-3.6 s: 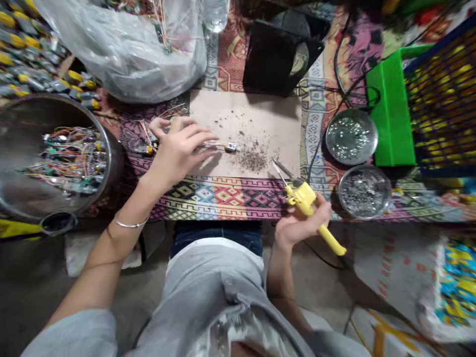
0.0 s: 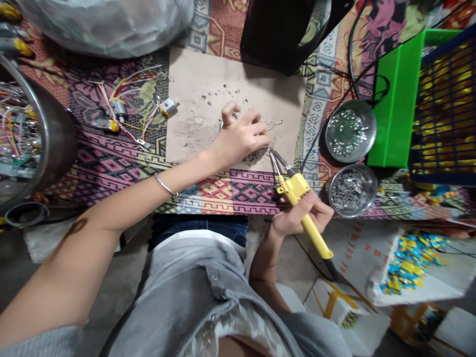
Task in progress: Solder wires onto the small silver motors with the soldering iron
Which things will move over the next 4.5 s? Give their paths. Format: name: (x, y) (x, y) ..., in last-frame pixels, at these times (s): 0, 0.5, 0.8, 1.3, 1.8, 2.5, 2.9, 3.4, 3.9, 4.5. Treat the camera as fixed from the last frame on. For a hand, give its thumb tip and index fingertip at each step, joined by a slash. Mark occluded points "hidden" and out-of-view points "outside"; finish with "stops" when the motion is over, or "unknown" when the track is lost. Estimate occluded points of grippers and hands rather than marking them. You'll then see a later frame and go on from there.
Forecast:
right hand: (315, 195)/(305, 205) (316, 200)/(307, 207) (315, 199)/(306, 205) (319, 204)/(308, 209) (323, 208)/(310, 213) (323, 205)/(309, 210) (319, 202)/(307, 207) (323, 205)/(309, 207) (327, 209)/(311, 211) (321, 201)/(306, 206)

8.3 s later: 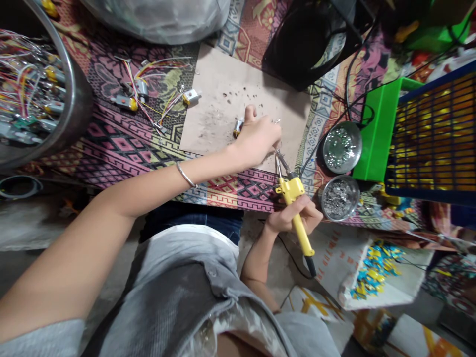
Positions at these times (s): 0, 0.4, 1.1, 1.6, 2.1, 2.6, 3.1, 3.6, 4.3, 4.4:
right hand: (305, 200)/(297, 209) (305, 205)/(297, 210) (305, 202)/(295, 208) (311, 207)/(301, 209) (316, 210)/(303, 212) (316, 210)/(304, 212) (316, 209)/(304, 212) (316, 209)/(304, 212) (312, 204)/(303, 207) (311, 203)/(303, 207)

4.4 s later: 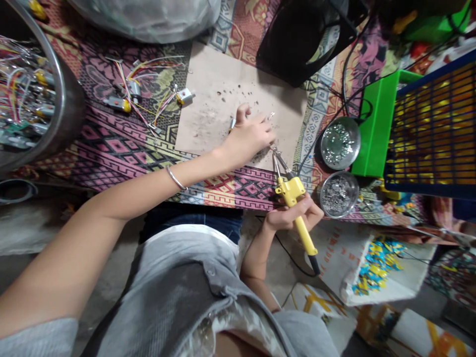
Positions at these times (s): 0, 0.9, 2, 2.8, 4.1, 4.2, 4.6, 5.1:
yellow soldering iron: (294, 193) (299, 196) hidden (298, 195) (303, 196) (303, 196) (308, 198) (308, 198)
small silver motor with wires: (234, 123) (234, 124) (230, 126) (238, 112) (234, 121) stops
right hand: (308, 200)/(301, 204) (317, 204)/(305, 208) unknown

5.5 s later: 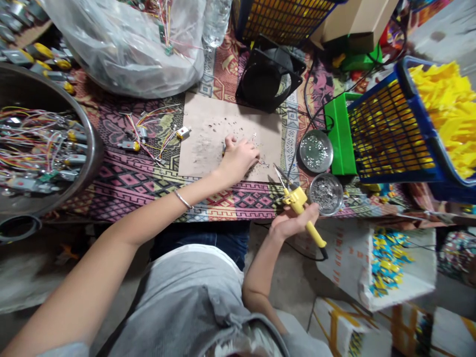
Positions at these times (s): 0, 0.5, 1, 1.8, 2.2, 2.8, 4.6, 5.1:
yellow soldering iron: (298, 200) (285, 198) (283, 198) (290, 202) (290, 202) (290, 202) (289, 200) (292, 203)
right hand: (319, 205)/(306, 209) (299, 202)/(293, 206) (297, 200)/(291, 207) (305, 207)/(297, 211) (305, 207)/(297, 211) (306, 207)/(297, 211) (300, 204)/(298, 203) (307, 212)/(297, 210)

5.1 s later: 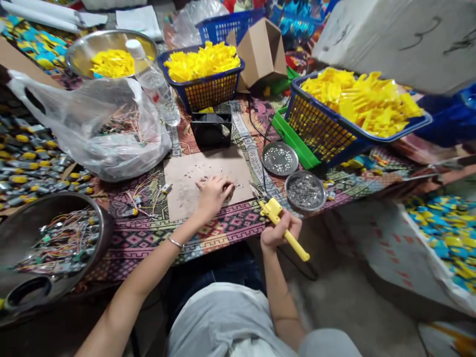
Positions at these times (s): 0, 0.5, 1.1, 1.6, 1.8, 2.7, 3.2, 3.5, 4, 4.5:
yellow soldering iron: (274, 211) (276, 214) (279, 213) (279, 213) (279, 213) (270, 210) (275, 209) (271, 209) (267, 211) (263, 210)
small silver motor with wires: (202, 181) (201, 181) (201, 188) (191, 180) (189, 177) (203, 186) (205, 187) (206, 184) (207, 186) (203, 188)
left hand: (232, 185)/(232, 188) (228, 181)/(228, 184) (241, 187)/(243, 188) (225, 183)/(221, 168) (219, 181)/(218, 168) (229, 188)/(232, 191) stops
right hand: (287, 216)/(283, 216) (290, 217)/(286, 219) (294, 215)/(289, 218) (293, 215)/(289, 217) (293, 215)/(289, 215) (283, 209)/(282, 218) (288, 209)/(288, 218) (282, 210)/(283, 218) (276, 211)/(279, 218) (271, 209)/(275, 216)

